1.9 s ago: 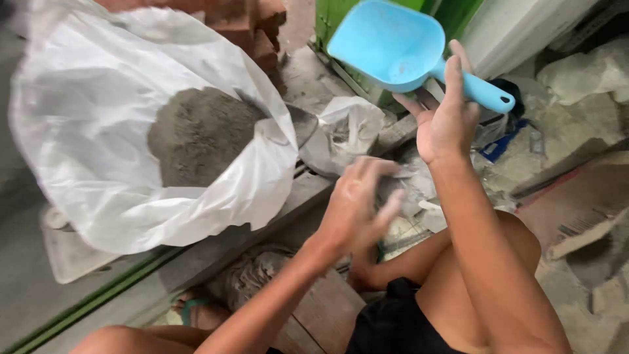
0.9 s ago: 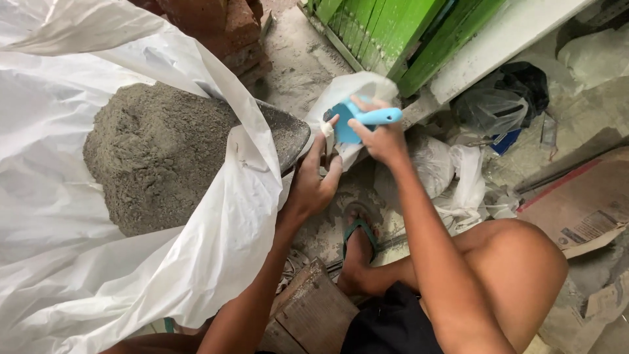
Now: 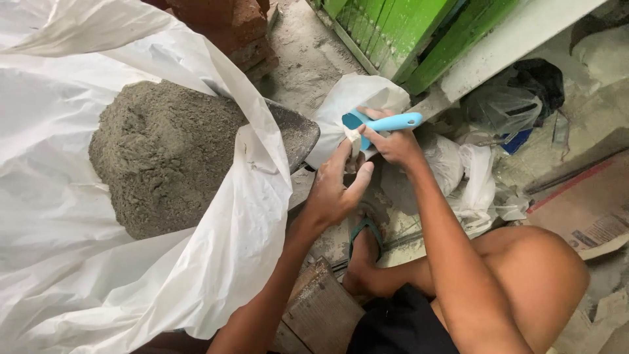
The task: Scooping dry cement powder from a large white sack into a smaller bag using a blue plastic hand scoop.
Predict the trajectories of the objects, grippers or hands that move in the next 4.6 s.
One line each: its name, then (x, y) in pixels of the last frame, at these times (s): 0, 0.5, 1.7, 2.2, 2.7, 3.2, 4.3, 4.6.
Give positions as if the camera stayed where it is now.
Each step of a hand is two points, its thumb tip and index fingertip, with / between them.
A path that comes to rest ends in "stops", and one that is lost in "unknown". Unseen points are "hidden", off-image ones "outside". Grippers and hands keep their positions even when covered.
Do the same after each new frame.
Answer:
blue plastic hand scoop: (371, 124) (382, 119) (405, 121) (467, 92) (408, 57) (269, 119) (203, 114) (207, 116)
large white plastic sack of cement: (138, 177) (138, 177) (138, 177) (138, 177) (138, 177) (110, 170) (118, 165) (118, 165)
small white plastic bag: (356, 113) (346, 113) (347, 116) (345, 140) stops
left hand: (371, 163)/(368, 154) (375, 151)/(368, 143) (345, 144)/(346, 120) (422, 238)/(385, 169) (297, 341)/(278, 276) (188, 301)/(180, 284) (85, 331)/outside outside
right hand: (360, 128)/(362, 108) (372, 116)/(379, 103) (436, 117)/(425, 107) (537, 83)/(487, 80) (545, 58)/(450, 35) (301, 116)/(298, 49) (231, 112)/(234, 44) (235, 119)/(238, 45)

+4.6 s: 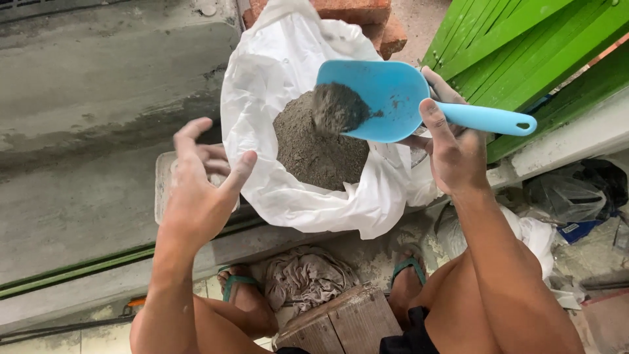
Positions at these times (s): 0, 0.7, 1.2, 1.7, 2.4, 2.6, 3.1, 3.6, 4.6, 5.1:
blue plastic hand scoop: (398, 103) (388, 115) (415, 123) (552, 149) (447, 165) (444, 166) (454, 160) (458, 161) (424, 161) (442, 157)
small white plastic bag: (421, 177) (421, 177) (421, 177) (421, 177) (438, 162) (449, 156) (441, 158) (433, 162) (447, 149) (439, 152)
left hand: (250, 154)/(209, 121) (211, 138)/(183, 98) (220, 124)/(191, 98) (500, 308)/(501, 284) (419, 159)/(433, 182) (426, 157)/(434, 148) (410, 174)/(420, 183) (397, 200)/(387, 191) (424, 175)/(396, 174) (402, 190)/(403, 192)
right hand: (427, 103)/(427, 73) (402, 135)/(407, 95) (448, 138)/(451, 95) (593, 155)/(594, 136) (459, 158)/(462, 150) (458, 157)/(465, 151) (443, 164)/(445, 149) (449, 164)/(446, 155) (416, 167)/(421, 148) (423, 159)/(432, 146)

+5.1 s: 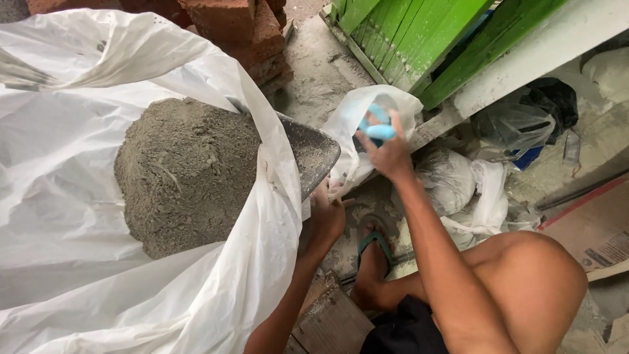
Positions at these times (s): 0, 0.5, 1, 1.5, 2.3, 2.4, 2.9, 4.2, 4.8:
blue plastic hand scoop: (376, 125) (362, 134) (364, 139) (376, 135) (453, 121) (461, 100) (318, 141) (187, 223) (299, 160)
large white plastic sack of cement: (145, 182) (145, 182) (145, 182) (145, 182) (145, 182) (145, 182) (145, 182) (119, 183) (124, 166)
small white plastic bag: (366, 133) (373, 130) (371, 127) (367, 136) (370, 227) stops
left hand: (335, 185)/(339, 181) (336, 172)/(338, 173) (341, 168)/(349, 178) (327, 177)/(339, 172) (367, 221)/(343, 189) (394, 270)/(387, 236) (257, 343)/(233, 301) (232, 312)/(229, 309) (253, 292)/(240, 293)
right hand: (356, 133)/(364, 113) (350, 136)/(353, 119) (353, 133)/(358, 123) (399, 131)/(397, 137) (522, 112)/(476, 108) (561, 94)/(492, 77) (392, 142)/(351, 101) (227, 255)/(192, 185) (360, 225)/(408, 114)

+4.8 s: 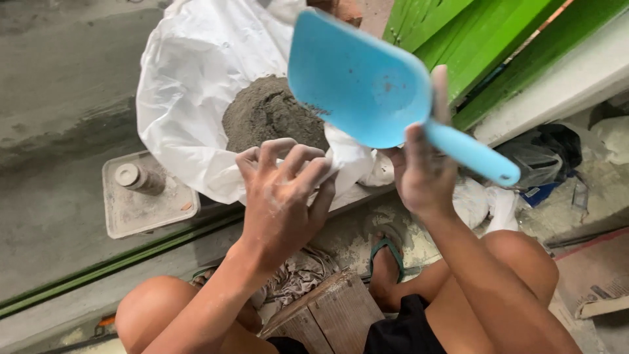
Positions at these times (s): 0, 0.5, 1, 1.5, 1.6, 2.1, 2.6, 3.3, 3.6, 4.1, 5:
blue plastic hand scoop: (378, 93) (495, 132) (401, 146) (407, 134) (397, 142) (394, 135) (390, 140) (394, 148) (396, 148) (423, 144) (432, 70)
large white plastic sack of cement: (246, 103) (250, 118) stops
small white plastic bag: (378, 169) (378, 169) (406, 145) (409, 125) (411, 126) (406, 124) (405, 124) (399, 121) (397, 131) (395, 138) (409, 147)
left hand: (336, 172)/(328, 171) (491, 268)/(483, 243) (381, 152)/(362, 163) (381, 163)/(388, 173) (378, 162)/(390, 172) (382, 163)/(381, 169) (381, 160)/(383, 167) (383, 164)/(393, 154) (377, 170)/(375, 144) (389, 154)/(387, 168) (386, 238)/(394, 188)
right hand: (415, 126)/(447, 76) (542, 139)/(524, 134) (409, 142)/(418, 130) (396, 139)/(400, 126) (391, 147)/(390, 137) (389, 141)/(391, 128) (383, 147)/(380, 133) (395, 141)/(400, 145) (406, 142)/(396, 157) (455, 138)/(446, 138) (515, 68)/(466, 58)

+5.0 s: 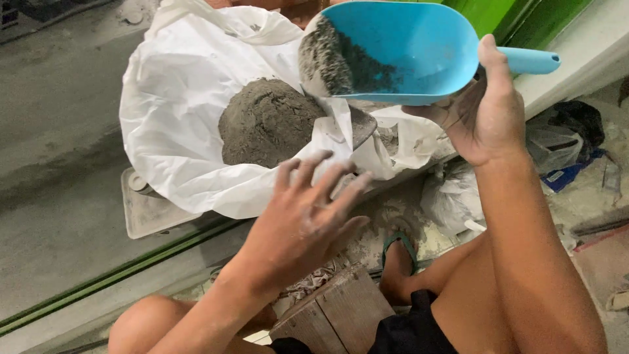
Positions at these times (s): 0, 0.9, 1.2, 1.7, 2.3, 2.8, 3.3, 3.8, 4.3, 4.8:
blue plastic hand scoop: (408, 55) (292, 78) (277, 84) (269, 100) (274, 110) (291, 85) (294, 97) (303, 99) (301, 83) (299, 78)
large white plastic sack of cement: (236, 113) (233, 113) (232, 114) (235, 116) (237, 114) (224, 113) (247, 121) (262, 120) (251, 117) (245, 118)
left hand: (368, 224)/(371, 174) (313, 180)/(315, 175) (312, 180)/(314, 176) (315, 184)/(321, 176) (313, 184)/(317, 178) (282, 157)/(285, 150) (182, 134)/(193, 139) (185, 121)/(214, 126) (167, 118)/(195, 123) (158, 120)/(183, 122)
right hand: (488, 44)/(444, 39) (319, 91)/(325, 52) (300, 114)/(299, 69) (292, 130)/(283, 96) (296, 136)/(280, 112) (320, 110)/(314, 67) (311, 95)/(313, 72) (321, 85)/(324, 75) (343, 76)/(336, 85) (350, 73)/(340, 80)

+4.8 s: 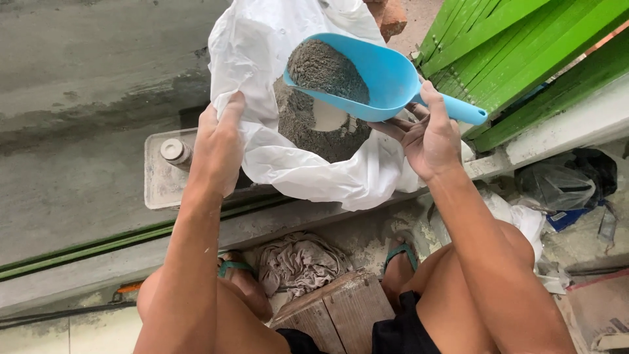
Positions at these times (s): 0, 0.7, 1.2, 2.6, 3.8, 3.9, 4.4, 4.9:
blue plastic hand scoop: (369, 81) (489, 95) (509, 169) (545, 79) (379, 97) (381, 98) (384, 95) (389, 91)
small white plastic bag: (460, 155) (460, 155) (430, 159) (418, 167) stops
left hand: (237, 96)/(256, 104) (363, 180)/(370, 144) (432, 172)/(401, 168) (440, 264)/(441, 233) (235, 105)/(235, 81) (238, 104)/(237, 82) (238, 93)/(234, 78) (235, 78)/(212, 53)
right hand: (427, 87)/(406, 91) (570, 120)/(535, 107) (554, 183)/(548, 173) (623, 108)/(616, 74) (412, 89)/(407, 80) (412, 90)/(406, 82) (428, 86)/(415, 81) (459, 90)/(431, 88)

